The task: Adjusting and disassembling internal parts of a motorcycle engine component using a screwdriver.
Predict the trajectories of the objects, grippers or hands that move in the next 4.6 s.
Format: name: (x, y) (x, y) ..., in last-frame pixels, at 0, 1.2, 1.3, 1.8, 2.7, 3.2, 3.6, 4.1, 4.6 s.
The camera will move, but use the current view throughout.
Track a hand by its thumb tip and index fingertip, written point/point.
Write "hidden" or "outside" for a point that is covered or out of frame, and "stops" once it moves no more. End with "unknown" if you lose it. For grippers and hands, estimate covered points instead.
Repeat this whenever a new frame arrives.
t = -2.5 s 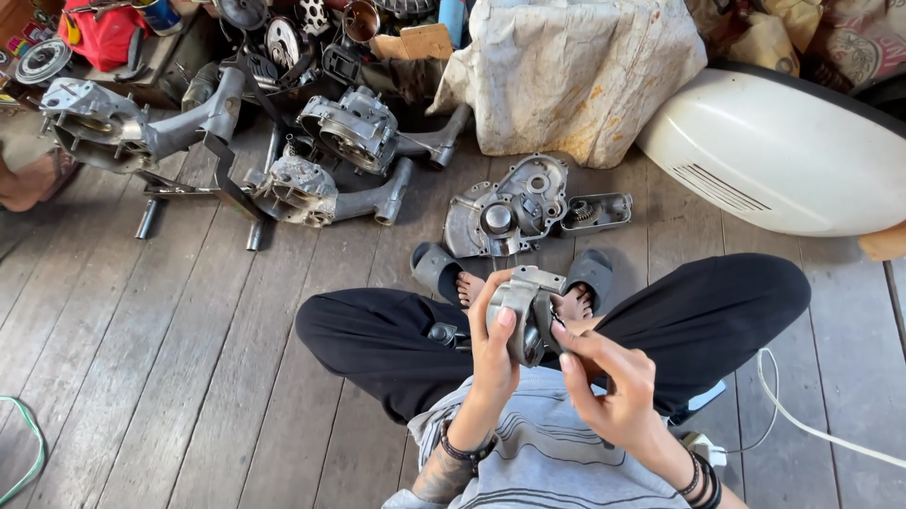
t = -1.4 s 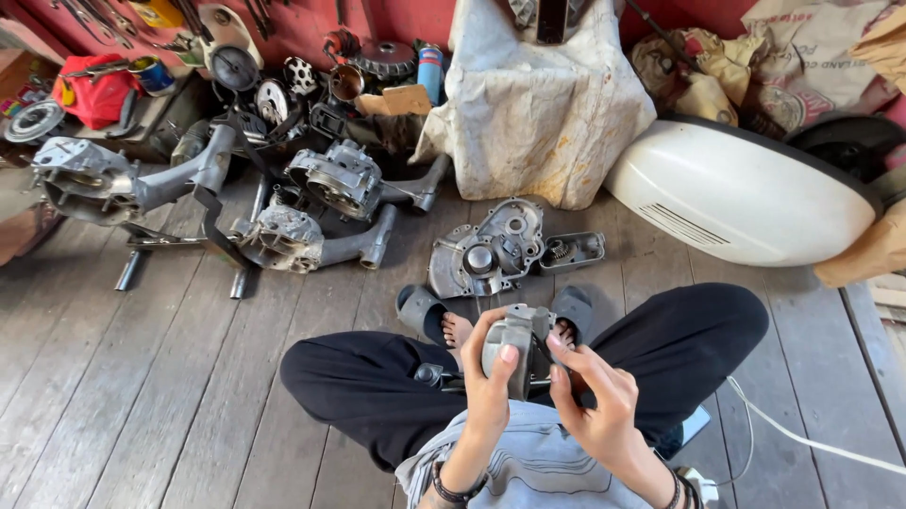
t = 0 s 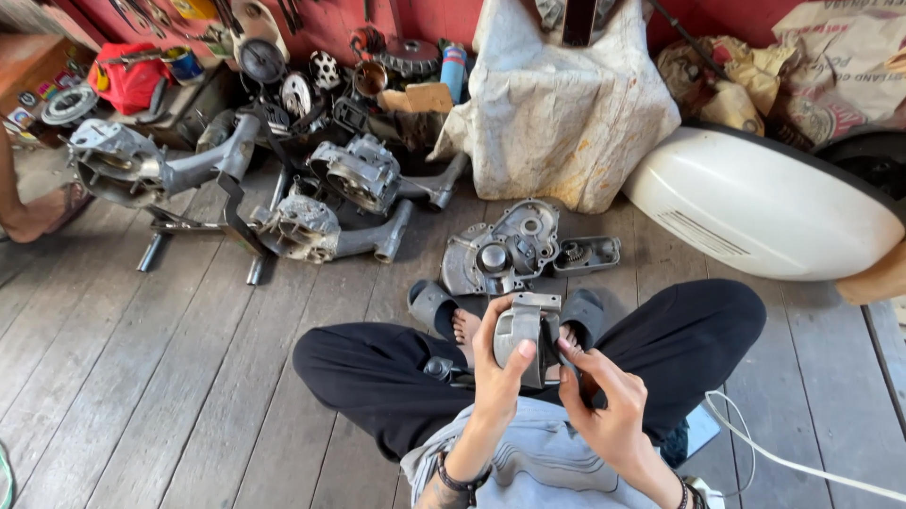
metal gear selector housing with round disc: (527, 339) (491, 331) (489, 331) (499, 360) (555, 334) (535, 340) (554, 350) (539, 347) (538, 346)
small dark wire brush: (572, 368) (576, 388) (595, 371) (624, 377) (628, 335) (593, 362) (595, 380) (584, 362) (584, 346)
left hand: (536, 344)/(525, 304) (484, 339)/(477, 299) (475, 336)/(485, 302) (457, 335)/(507, 319) (549, 364)/(528, 294) (537, 379)/(517, 297) (549, 381)/(544, 302) (537, 373)/(528, 303) (544, 370)/(529, 304)
right hand: (567, 369)/(563, 352) (575, 391)/(568, 374) (590, 381)/(596, 355) (606, 383)/(594, 360) (548, 382)/(590, 312) (598, 364)/(594, 388) (587, 375)/(593, 370) (587, 364)/(580, 373) (586, 356)/(585, 380)

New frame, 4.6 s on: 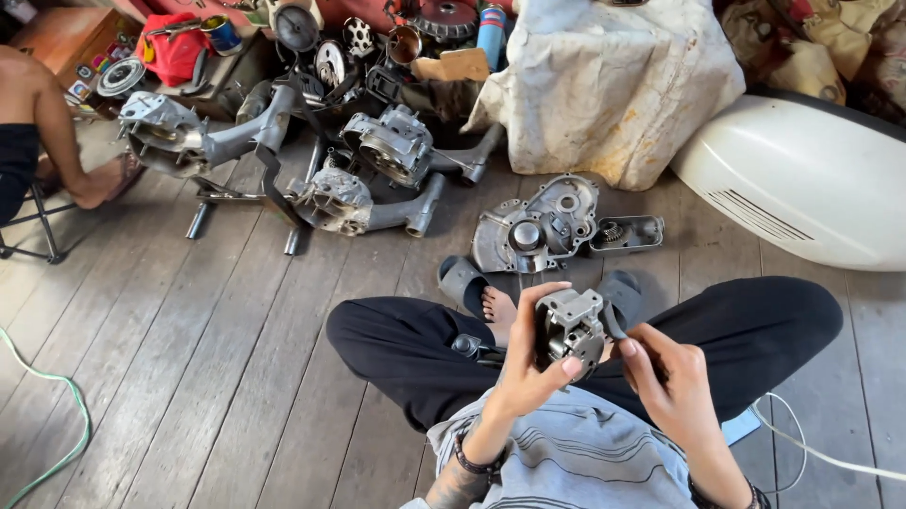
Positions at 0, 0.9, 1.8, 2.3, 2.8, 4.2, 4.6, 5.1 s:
metal gear selector housing with round disc: (571, 332) (552, 332) (557, 343) (569, 343) (543, 335) (550, 348) (545, 352) (581, 375)
small dark wire brush: (620, 332) (598, 345) (611, 347) (624, 337) (598, 349) (617, 328) (668, 324) (661, 338)
left hand: (576, 357)/(562, 288) (546, 355)/(550, 293) (547, 356)/(556, 295) (564, 362)/(562, 294) (535, 353)/(542, 292) (534, 365)/(549, 299) (514, 345)/(560, 305) (558, 369)/(594, 331)
right hand: (621, 343)/(619, 367) (606, 353)/(608, 383) (619, 355)/(611, 379) (624, 346)/(616, 374) (606, 356)/(610, 386) (619, 335)/(620, 358) (658, 346)/(652, 358) (607, 358)/(612, 333)

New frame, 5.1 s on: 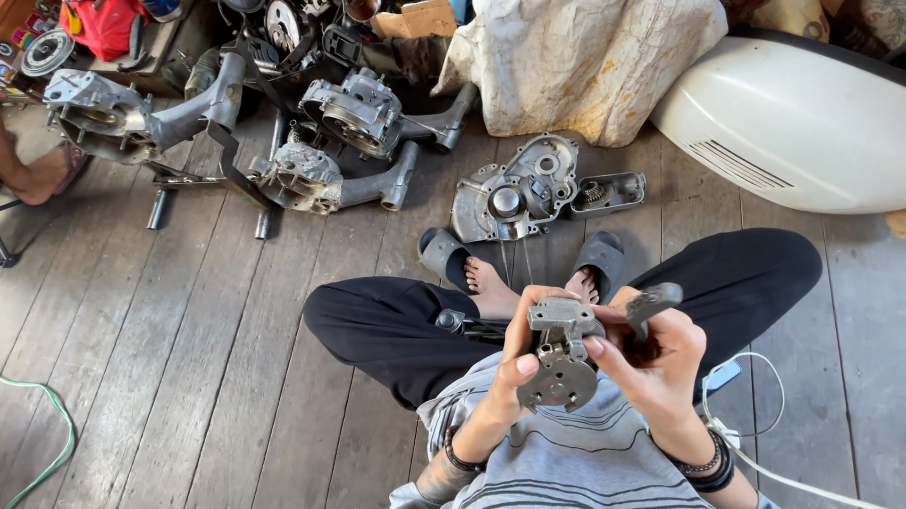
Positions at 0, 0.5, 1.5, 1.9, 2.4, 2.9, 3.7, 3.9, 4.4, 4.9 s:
metal gear selector housing with round disc: (561, 356) (555, 350) (558, 345) (580, 362) (595, 346) (604, 349) (616, 369) (611, 374) (583, 359) (586, 362)
small dark wire brush: (643, 311) (667, 282) (645, 321) (635, 325) (630, 286) (638, 286) (685, 323) (673, 326) (643, 394) (630, 390)
left hand: (535, 357)/(572, 309) (526, 345)/(565, 305) (513, 313)/(572, 296) (507, 325)/(571, 289) (585, 355)/(574, 270) (633, 403)/(594, 278) (636, 421)/(617, 347) (631, 427)/(607, 355) (603, 395)/(583, 354) (579, 393)/(580, 367)
right hand: (587, 336)/(592, 308) (621, 307)/(600, 296) (614, 331)/(595, 303) (606, 379)/(596, 330) (585, 368)/(628, 324) (614, 351)/(631, 321) (665, 356)/(631, 337) (656, 359)/(625, 332) (653, 395)/(656, 374) (628, 402)/(633, 384)

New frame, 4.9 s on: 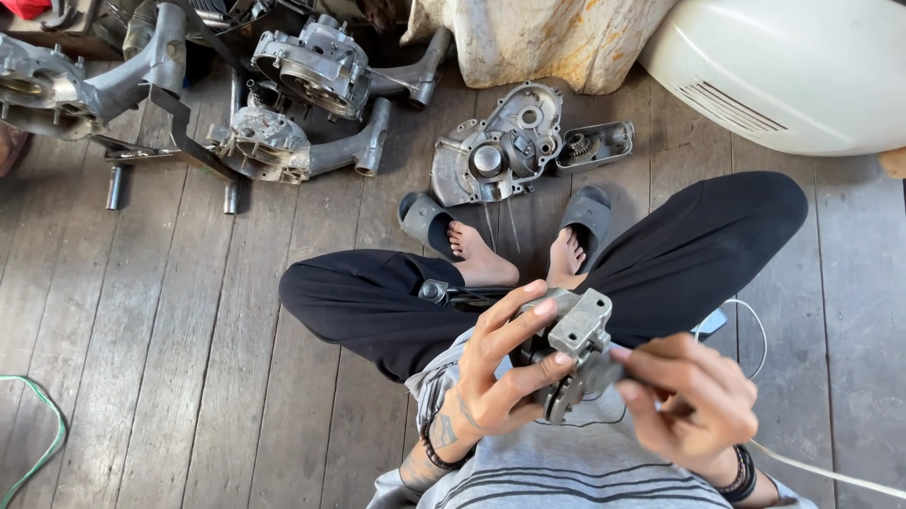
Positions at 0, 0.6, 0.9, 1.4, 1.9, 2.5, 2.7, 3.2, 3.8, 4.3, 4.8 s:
metal gear selector housing with round disc: (569, 349) (565, 358) (567, 359) (569, 355) (561, 344) (598, 358) (617, 347) (628, 354) (637, 367) (637, 370) (637, 377)
small dark wire brush: (617, 373) (656, 403) (655, 403) (661, 403) (674, 383) (669, 365) (686, 370) (700, 381) (722, 401) (730, 400) (732, 420)
left hand: (562, 382)/(563, 356) (573, 396)/(568, 381) (573, 393)/(569, 384) (573, 381)/(572, 380) (604, 394)/(544, 317) (618, 439)/(587, 327) (613, 413)/(572, 353) (615, 425)/(559, 389) (611, 452)/(561, 384) (592, 452)/(566, 393) (566, 409)/(562, 392)
right hand: (614, 388)/(620, 366) (578, 460)/(583, 388) (589, 464)/(589, 387) (637, 498)/(602, 379) (650, 432)/(637, 355) (644, 387)/(604, 306) (656, 380)/(635, 296) (661, 397)/(649, 297) (671, 425)/(668, 307) (676, 418)/(663, 307) (672, 427)/(675, 315)

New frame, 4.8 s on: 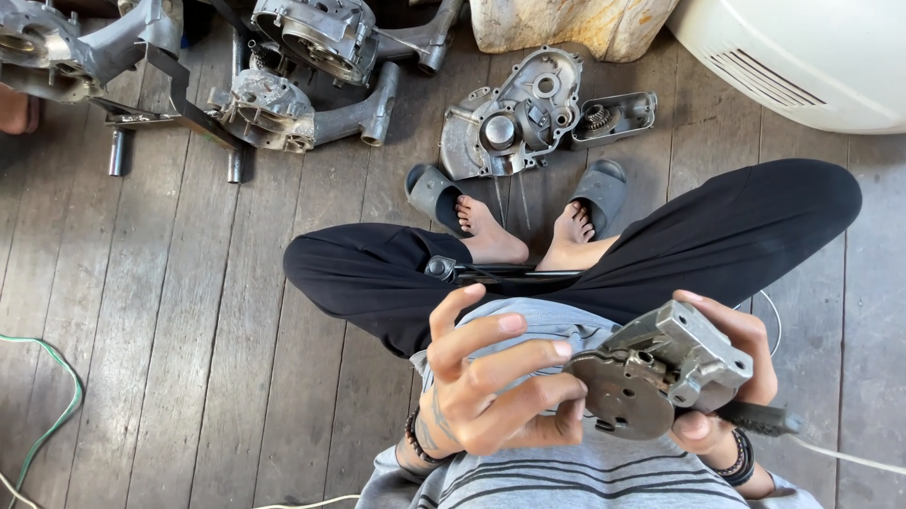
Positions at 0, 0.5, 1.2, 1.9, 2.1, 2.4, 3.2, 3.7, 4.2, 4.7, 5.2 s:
metal gear selector housing with round disc: (655, 370) (661, 363) (662, 355) (657, 371) (648, 374) (649, 341) (589, 319) (605, 366) (603, 371) (592, 338) (571, 306)
small dark wire brush: (755, 417) (754, 420) (750, 416) (743, 449) (737, 457) (735, 379) (745, 333) (773, 320) (764, 323) (732, 311) (771, 299)
left hand: (580, 405)/(574, 384) (592, 369)/(572, 362) (577, 371)/(581, 356) (572, 353)/(559, 375) (576, 358)/(554, 381) (580, 356)/(560, 377) (613, 379)/(581, 281) (612, 446)/(619, 334) (610, 446)/(618, 336) (607, 406)/(588, 302) (581, 344)/(574, 297)
right hand: (690, 423)/(697, 302) (684, 418)/(719, 301) (683, 410)/(723, 299) (660, 418)/(720, 351) (649, 417)/(730, 336) (686, 381)/(691, 290) (775, 357)/(733, 310) (638, 387)/(635, 390) (632, 374)/(635, 392) (641, 378)/(630, 340) (622, 332)/(635, 323)

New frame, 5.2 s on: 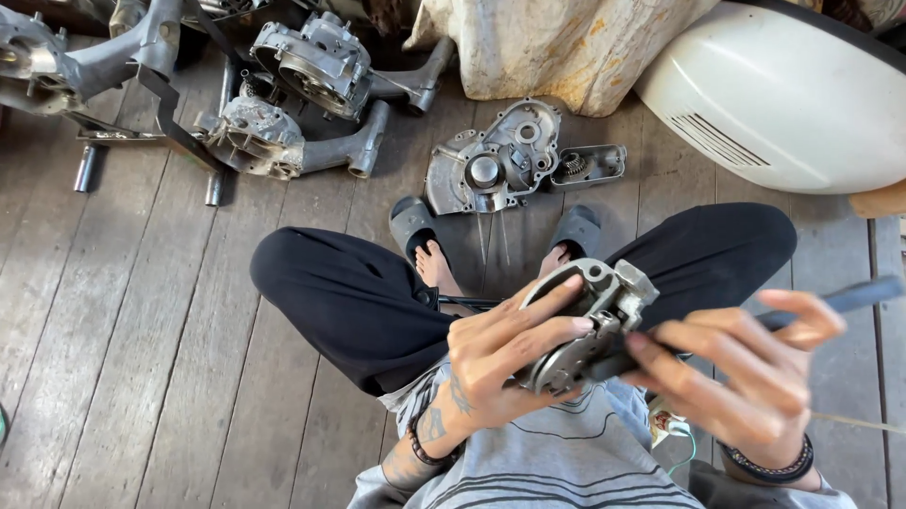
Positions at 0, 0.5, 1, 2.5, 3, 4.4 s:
metal gear selector housing with round disc: (580, 328) (570, 316) (555, 308) (468, 291) (535, 289) (504, 245)
small dark wire brush: (757, 325) (703, 331) (726, 317) (539, 373) (566, 361) (533, 286)
left hand: (590, 364)/(583, 319) (570, 358)/(565, 322) (583, 352)/(538, 279) (498, 333)/(447, 270) (551, 326)/(516, 270) (525, 280)/(489, 206)
right hand: (623, 356)/(634, 348) (597, 366)/(607, 351) (734, 345)/(675, 291) (483, 392)/(506, 314) (520, 356)/(556, 287) (507, 296)/(511, 240)

